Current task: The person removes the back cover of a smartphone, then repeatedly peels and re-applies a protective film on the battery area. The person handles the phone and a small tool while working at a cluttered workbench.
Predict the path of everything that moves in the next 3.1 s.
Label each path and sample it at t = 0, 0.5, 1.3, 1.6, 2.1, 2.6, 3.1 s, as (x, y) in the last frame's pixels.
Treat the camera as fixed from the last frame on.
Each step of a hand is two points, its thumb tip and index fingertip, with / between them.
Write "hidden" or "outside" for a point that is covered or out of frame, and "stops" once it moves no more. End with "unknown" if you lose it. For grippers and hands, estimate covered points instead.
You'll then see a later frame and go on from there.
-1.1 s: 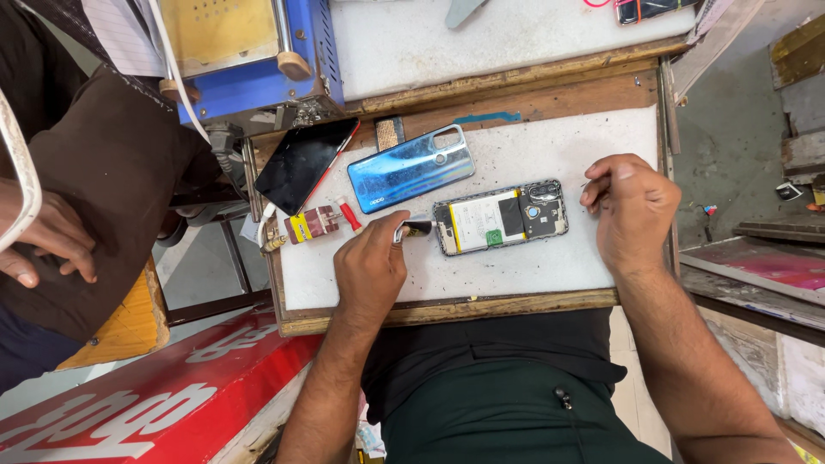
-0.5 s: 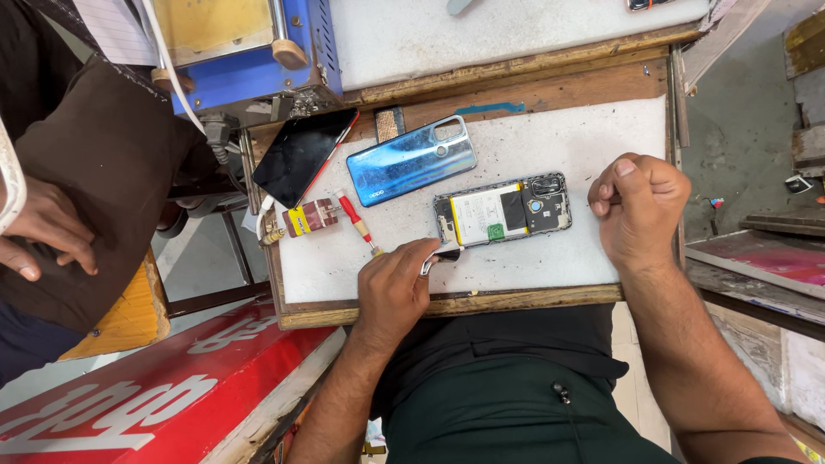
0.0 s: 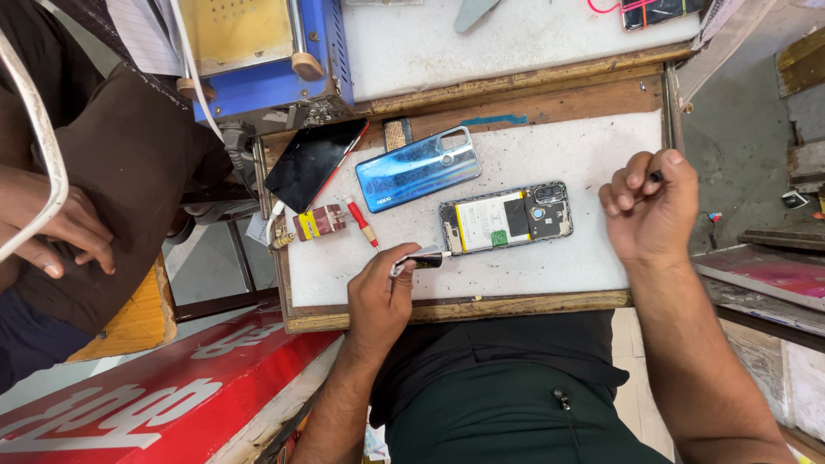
black glue tube with white nozzle: (420, 260) (396, 250) (439, 145) (427, 144) (426, 149) stops
small black tube cap: (656, 177) (691, 215) (498, 109) (489, 120) (485, 128) stops
left hand: (411, 261)/(410, 245) (390, 251)/(389, 230) (430, 141)/(431, 120) (421, 143)/(422, 127) stops
right hand: (672, 155)/(657, 194) (696, 199)/(691, 230) (509, 98)/(494, 105) (502, 113)/(488, 118) (497, 120)/(483, 124) stops

